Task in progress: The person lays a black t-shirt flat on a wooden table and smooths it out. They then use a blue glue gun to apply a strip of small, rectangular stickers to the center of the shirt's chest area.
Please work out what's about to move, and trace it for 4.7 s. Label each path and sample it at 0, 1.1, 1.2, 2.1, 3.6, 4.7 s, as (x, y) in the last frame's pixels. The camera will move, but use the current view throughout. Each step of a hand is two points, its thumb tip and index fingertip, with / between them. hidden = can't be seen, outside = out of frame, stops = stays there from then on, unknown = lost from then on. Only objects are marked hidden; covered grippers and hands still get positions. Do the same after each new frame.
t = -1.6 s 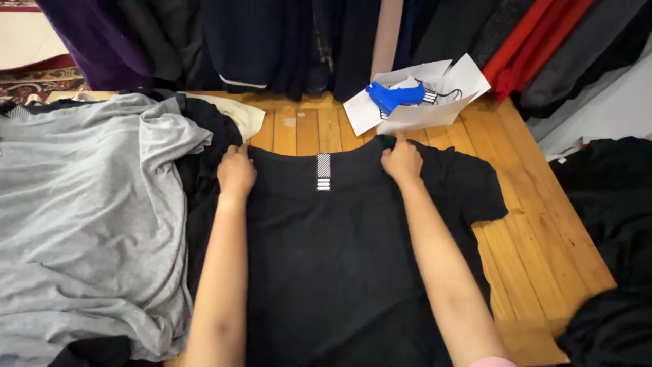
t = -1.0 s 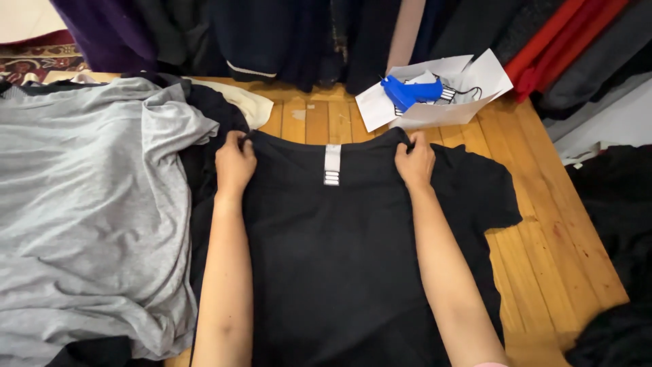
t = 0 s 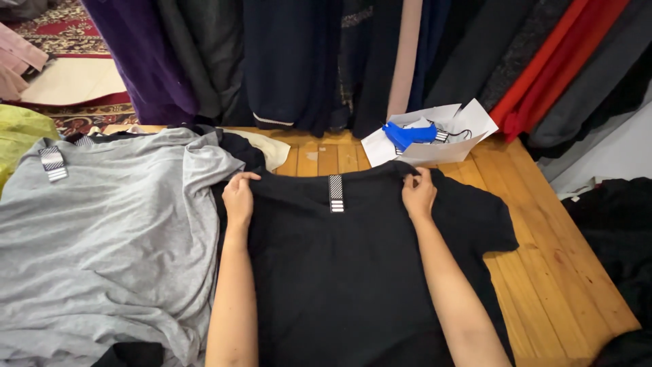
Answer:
black t-shirt with striped tag: (344, 285) (293, 282) (292, 280) (249, 275) (187, 267) (201, 263)
left hand: (243, 180)/(258, 174) (125, 178)/(105, 157) (131, 188)/(106, 165) (66, 175)/(63, 179) (16, 186)/(22, 188) (51, 227)/(69, 227)
right hand: (411, 176)/(415, 169) (290, 173)/(303, 137) (283, 176)/(295, 139) (250, 171)/(261, 135) (188, 166)/(204, 144) (266, 197)/(281, 185)

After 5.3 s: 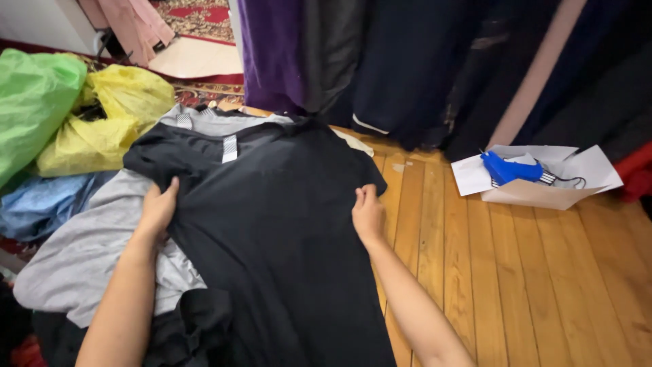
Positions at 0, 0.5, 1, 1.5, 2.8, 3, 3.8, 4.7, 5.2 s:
black t-shirt with striped tag: (285, 247) (284, 247) (264, 223) (264, 224) (263, 214) (261, 216) (253, 220) (251, 223) (243, 224)
left hand: (176, 172)/(170, 176) (162, 174)/(157, 173) (131, 123)/(133, 101) (159, 143)/(139, 129) (170, 120)/(163, 114) (195, 136)/(181, 119) (149, 178)/(135, 188) (176, 200)/(182, 217) (131, 188)/(123, 203)
right hand: (359, 191)/(362, 192) (352, 191)/(361, 186) (353, 162)/(351, 157) (322, 154)/(330, 146) (314, 118)/(312, 109) (283, 135)/(303, 111) (316, 188)/(320, 169) (318, 214)/(324, 214) (318, 217)/(321, 211)

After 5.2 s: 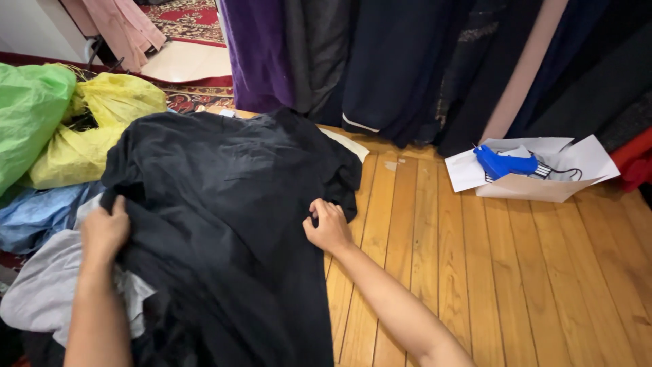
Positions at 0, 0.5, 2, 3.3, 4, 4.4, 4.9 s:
black t-shirt with striped tag: (234, 229) (195, 227) (192, 225) (195, 210) (194, 210) (387, 188) (387, 188)
left hand: (121, 198)/(114, 213) (63, 175)/(34, 190) (57, 233)/(50, 270) (258, 147)/(244, 142) (347, 194)/(339, 164) (350, 205)/(359, 188) (397, 215)/(378, 193)
right hand: (309, 219)/(312, 213) (306, 216)/(303, 215) (281, 257)/(274, 258) (314, 174)/(325, 155) (348, 192)/(346, 173) (374, 213)/(368, 201) (445, 243)/(450, 227)

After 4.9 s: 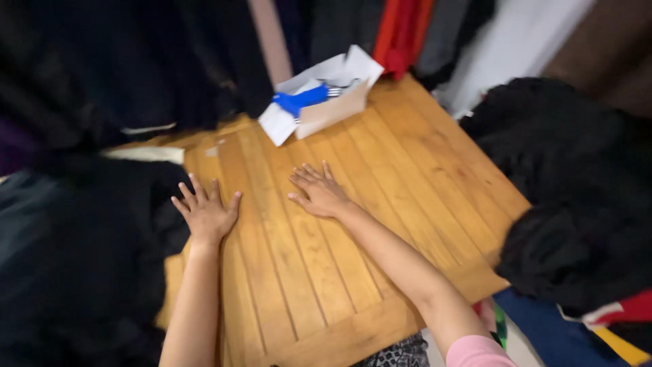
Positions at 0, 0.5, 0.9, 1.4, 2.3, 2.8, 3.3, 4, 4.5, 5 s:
silky black t-shirt: (560, 245) (560, 245) (560, 245) (560, 245) (577, 235) (580, 233) (557, 216) (452, 221) (443, 205) (443, 213)
left hand: (240, 194)/(214, 183) (343, 173)/(329, 154) (404, 169)/(394, 150) (439, 166)/(431, 148) (443, 165)/(439, 148) (500, 177)/(505, 168) (462, 138)/(452, 137) (383, 135)/(369, 127) (412, 149)/(395, 131) (376, 161)/(368, 146)
right hand: (290, 195)/(290, 178) (408, 162)/(415, 152) (462, 164)/(475, 159) (516, 182)/(525, 179) (558, 165)/(560, 166) (569, 164)/(561, 164) (472, 175)/(488, 146) (415, 169)/(409, 160) (422, 144)/(434, 130) (399, 161)/(414, 148)

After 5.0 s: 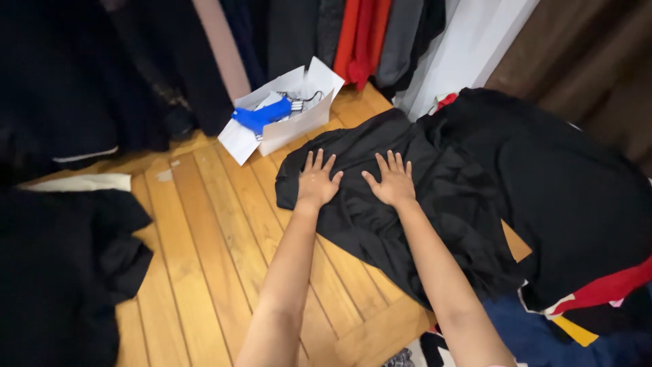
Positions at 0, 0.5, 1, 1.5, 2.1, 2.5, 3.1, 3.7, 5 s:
silky black t-shirt: (407, 214) (368, 234) (295, 283) (285, 285) (273, 280) (273, 283) (277, 285) (278, 284) (272, 279)
left hand: (342, 172)/(332, 157) (289, 203)/(278, 184) (214, 246)/(199, 216) (194, 237)/(192, 233) (186, 220)/(184, 220) (163, 223)/(152, 220) (187, 223)/(170, 207) (115, 230)/(113, 227) (166, 218)/(166, 219)
right hand: (364, 171)/(378, 156) (311, 207)/(329, 186) (243, 265)/(267, 228) (278, 195)/(278, 181) (269, 196)/(273, 197) (279, 182)/(282, 184) (306, 173)/(297, 154) (314, 163)/(315, 161) (289, 175)/(290, 180)

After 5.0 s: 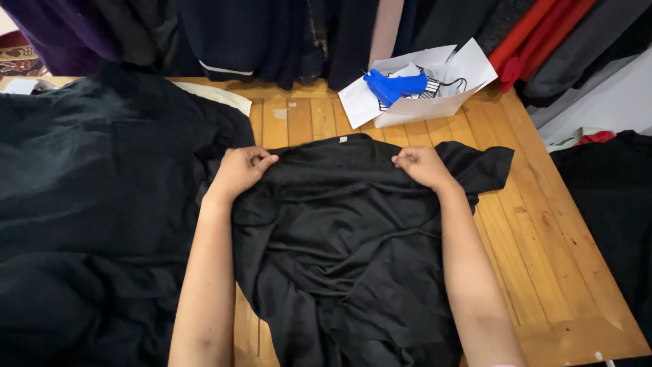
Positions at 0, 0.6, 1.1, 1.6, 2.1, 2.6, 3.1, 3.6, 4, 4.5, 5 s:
silky black t-shirt: (346, 255) (343, 248) (342, 249) (346, 247) (352, 254) (351, 259) (351, 260) (352, 271) (350, 267) (351, 256) (352, 257)
left hand: (274, 158)/(272, 160) (251, 130)/(248, 131) (241, 143)/(242, 135) (293, 154)/(279, 136) (321, 196)/(318, 173) (318, 233)/(311, 231) (314, 234)/(306, 231) (304, 229)/(303, 229) (276, 161)/(264, 143) (228, 135)/(222, 136) (275, 174)/(276, 168)
right hand: (396, 160)/(395, 165) (421, 133)/(422, 130) (399, 138)/(406, 124) (364, 162)/(370, 142) (364, 171)/(369, 161) (362, 218)/(364, 217) (363, 230)/(366, 227) (363, 239)/(366, 240) (380, 170)/(386, 150) (415, 140)/(427, 145) (402, 165)/(404, 159)

